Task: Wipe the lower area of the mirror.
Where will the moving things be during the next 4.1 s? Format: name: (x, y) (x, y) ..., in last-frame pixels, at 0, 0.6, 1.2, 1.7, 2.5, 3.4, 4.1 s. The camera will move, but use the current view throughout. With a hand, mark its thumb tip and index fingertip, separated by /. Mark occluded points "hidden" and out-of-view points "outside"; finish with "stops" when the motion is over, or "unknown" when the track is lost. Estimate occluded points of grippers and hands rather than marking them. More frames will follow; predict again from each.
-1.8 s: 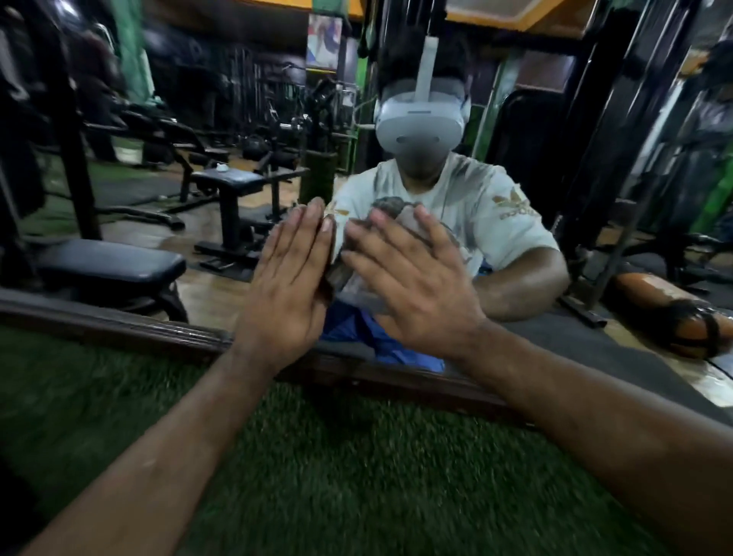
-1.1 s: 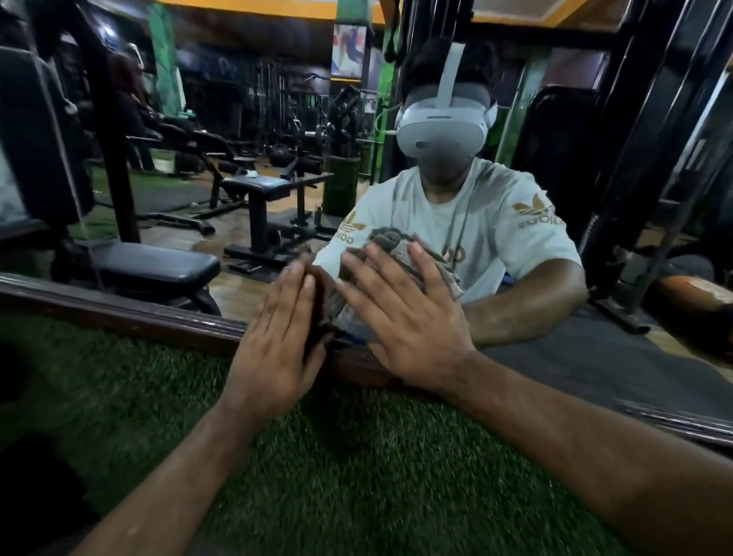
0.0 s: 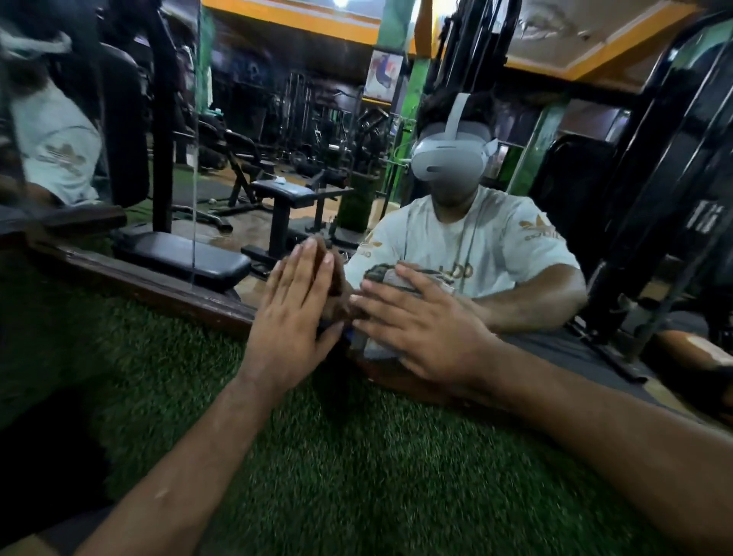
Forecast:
grey cleaning cloth: (397, 312) (380, 239) (349, 228) (300, 243) (265, 239) (263, 275) (232, 184)
left hand: (342, 316)/(323, 252) (317, 306)/(289, 229) (278, 294)/(252, 230) (235, 271)/(225, 223) (213, 259)/(204, 209) (204, 257)/(186, 210) (154, 218)/(143, 172)
right hand: (391, 332)/(361, 296) (366, 263)/(347, 216) (335, 242)/(325, 188) (287, 264)/(271, 218) (252, 258)/(234, 216) (244, 291)/(226, 266) (208, 192)/(209, 142)

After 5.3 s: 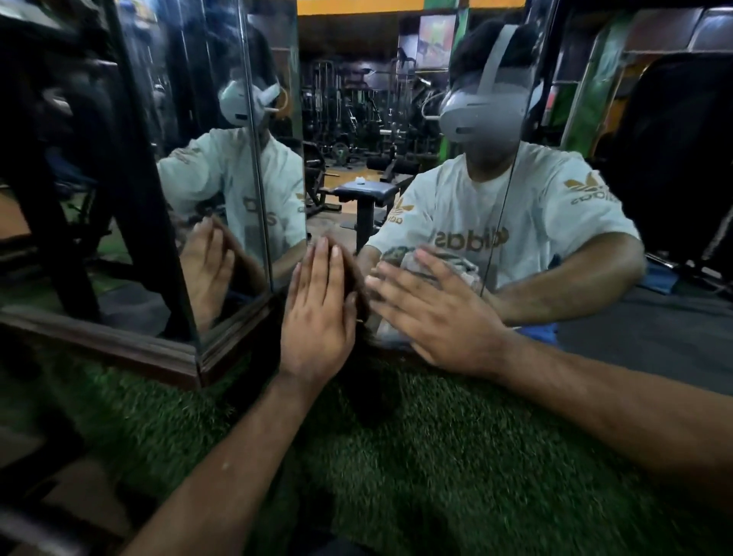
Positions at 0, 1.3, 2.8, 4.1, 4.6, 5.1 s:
grey cleaning cloth: (421, 298) (336, 277) (349, 315) (431, 356) (471, 363) (476, 379)
left hand: (345, 291)/(328, 249) (264, 277)/(250, 221) (286, 339)/(276, 291) (365, 358)/(355, 321) (401, 362)/(387, 325) (411, 376)/(411, 333)
right hand: (408, 318)/(378, 283) (309, 296)/(299, 278) (331, 339)/(313, 295) (418, 380)/(389, 345) (467, 377)/(434, 344) (462, 390)/(441, 387)

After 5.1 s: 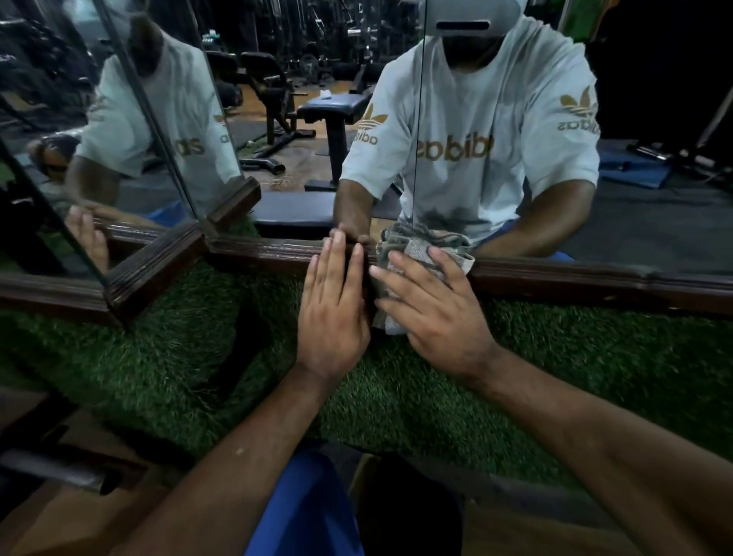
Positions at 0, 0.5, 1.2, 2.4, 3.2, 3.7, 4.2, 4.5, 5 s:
grey cleaning cloth: (419, 282) (414, 269) (415, 237) (462, 289) (540, 295) (648, 281) (701, 292) outside outside
left hand: (354, 288)/(350, 243) (357, 287)/(348, 234) (359, 282)/(347, 234) (396, 299)/(394, 241) (470, 277)/(494, 236) (560, 278)/(598, 232) (642, 284)/(687, 241) (710, 288)/outside outside
right hand: (401, 294)/(387, 295) (411, 284)/(393, 245) (412, 234)/(393, 217) (449, 310)/(436, 260) (531, 311)/(523, 269) (634, 301)/(657, 264) (670, 299)/(697, 270) outside outside

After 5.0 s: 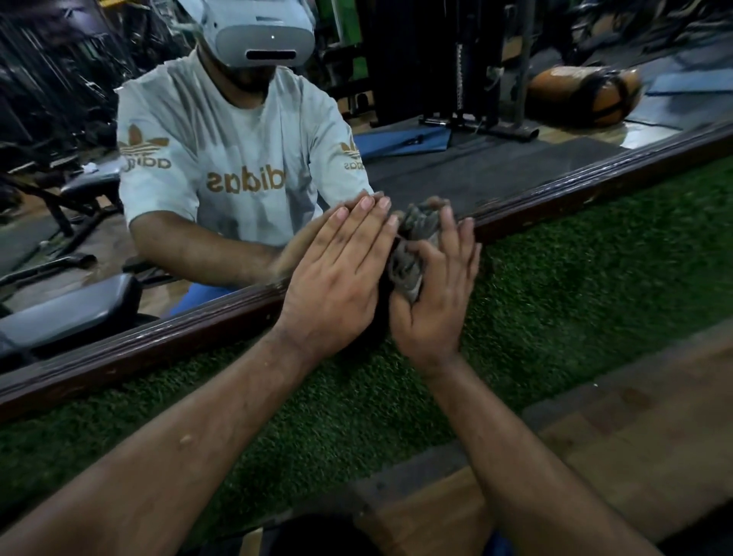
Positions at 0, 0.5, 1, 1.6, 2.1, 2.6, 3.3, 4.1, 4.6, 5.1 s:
grey cleaning cloth: (415, 258) (469, 236) (535, 216) (584, 186) (606, 189) (677, 145) outside outside outside outside
left hand: (367, 257)/(383, 205) (410, 241)/(422, 192) (468, 229)/(473, 181) (548, 194)/(562, 144) (568, 192)/(585, 144) (605, 195)/(625, 144) (671, 164)/(686, 129) (706, 157)/outside outside outside
right hand: (400, 276)/(410, 245) (465, 247)/(470, 220) (525, 220)/(537, 198) (577, 200)/(579, 176) (595, 203)/(604, 174) (652, 150)/(681, 123) outside outside outside outside

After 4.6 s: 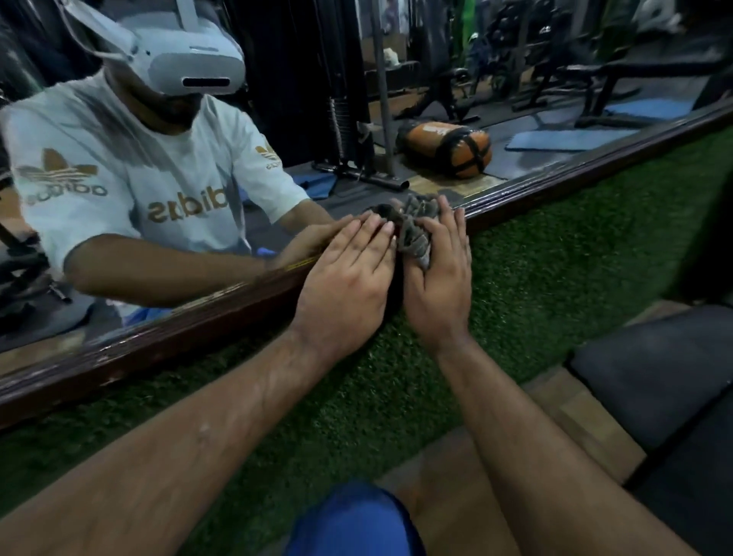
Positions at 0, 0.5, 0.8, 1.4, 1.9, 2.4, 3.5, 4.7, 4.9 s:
grey cleaning cloth: (417, 235) (470, 215) (506, 196) (558, 181) (588, 158) (610, 159) (648, 136) (699, 122) outside
left hand: (381, 270)/(386, 231) (428, 239)/(434, 199) (459, 221)/(466, 183) (515, 204)/(524, 174) (547, 194)/(556, 163) (582, 179)/(581, 155) (617, 163)/(620, 135) (679, 147)/(684, 118) (707, 134)/(707, 112)
right hand: (411, 252)/(411, 223) (456, 227)/(462, 199) (499, 200)/(506, 177) (551, 186)/(554, 168) (583, 161)/(588, 145) (602, 169)/(603, 154) (650, 141)/(642, 130) (691, 135)/(697, 112) (726, 101)/outside

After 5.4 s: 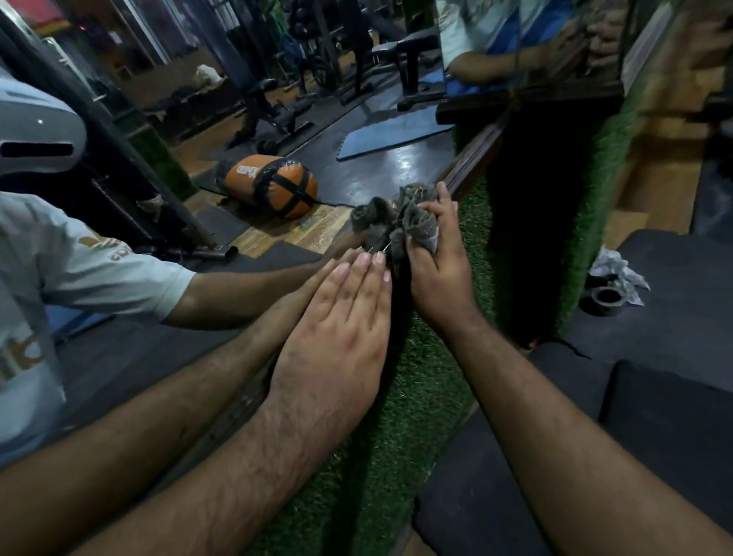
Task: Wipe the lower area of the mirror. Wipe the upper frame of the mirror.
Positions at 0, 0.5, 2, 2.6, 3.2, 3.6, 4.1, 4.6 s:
grey cleaning cloth: (416, 225) (436, 206) (483, 135) (501, 118) (524, 139) (559, 117) outside hidden
left hand: (378, 327)/(378, 252) (403, 299)/(398, 245) (458, 192)/(448, 150) (479, 193)/(472, 164) (473, 199)/(475, 160) (516, 126)/(520, 137) outside unknown
right hand: (408, 239)/(406, 212) (424, 223)/(424, 197) (483, 133)/(492, 105) (499, 129)/(498, 112) (527, 133)/(522, 116) (581, 86)/(546, 82) outside unknown

